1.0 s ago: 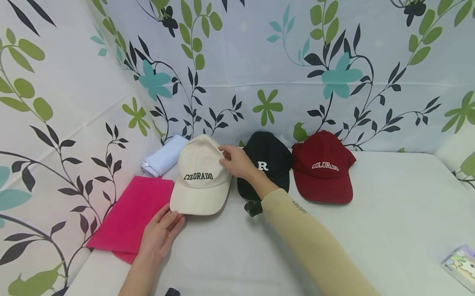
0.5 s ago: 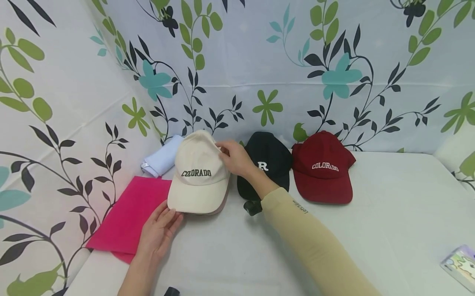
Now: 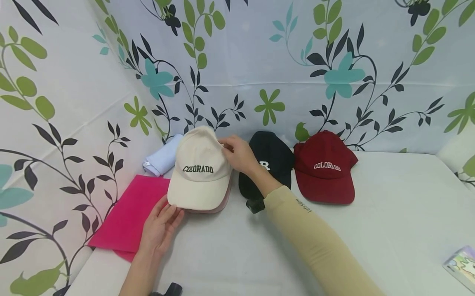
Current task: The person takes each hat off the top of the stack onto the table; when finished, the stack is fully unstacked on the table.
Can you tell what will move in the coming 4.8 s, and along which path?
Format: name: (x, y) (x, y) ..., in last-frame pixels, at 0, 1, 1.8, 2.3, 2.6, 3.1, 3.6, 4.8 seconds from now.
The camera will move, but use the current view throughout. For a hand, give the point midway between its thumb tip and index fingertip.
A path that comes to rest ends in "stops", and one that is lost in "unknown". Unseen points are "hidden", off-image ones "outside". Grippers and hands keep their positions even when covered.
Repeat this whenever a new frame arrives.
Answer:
cream Colorado baseball cap: (199, 169) (210, 154) (257, 148) (296, 146) (316, 145) (351, 146) (375, 151) (394, 162)
left hand: (167, 197) (178, 185) (224, 180) (258, 175) (280, 173) (318, 175) (346, 181) (367, 191)
right hand: (217, 145) (228, 129) (280, 124) (322, 124) (346, 123) (381, 122) (407, 124) (426, 139)

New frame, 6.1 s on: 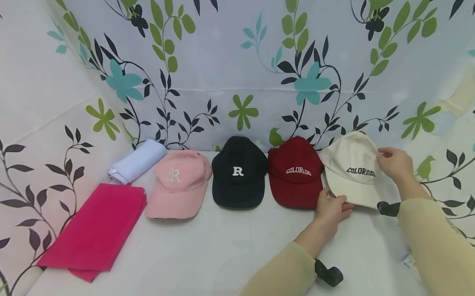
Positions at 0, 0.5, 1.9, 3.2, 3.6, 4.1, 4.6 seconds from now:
left hand: (334, 192) (334, 193) (308, 184) (224, 184) (212, 187) (206, 193) (200, 197)
right hand: (377, 153) (377, 151) (358, 143) (342, 182) (345, 187) stops

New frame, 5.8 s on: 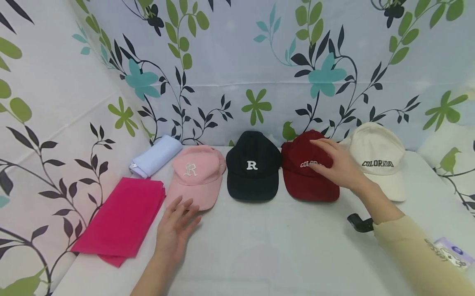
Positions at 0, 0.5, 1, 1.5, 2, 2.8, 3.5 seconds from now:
left hand: (179, 199) (163, 205) (157, 209) (160, 204) (162, 200) (163, 194) unknown
right hand: (306, 153) (265, 148) (230, 149) (212, 153) (211, 155) (212, 149) unknown

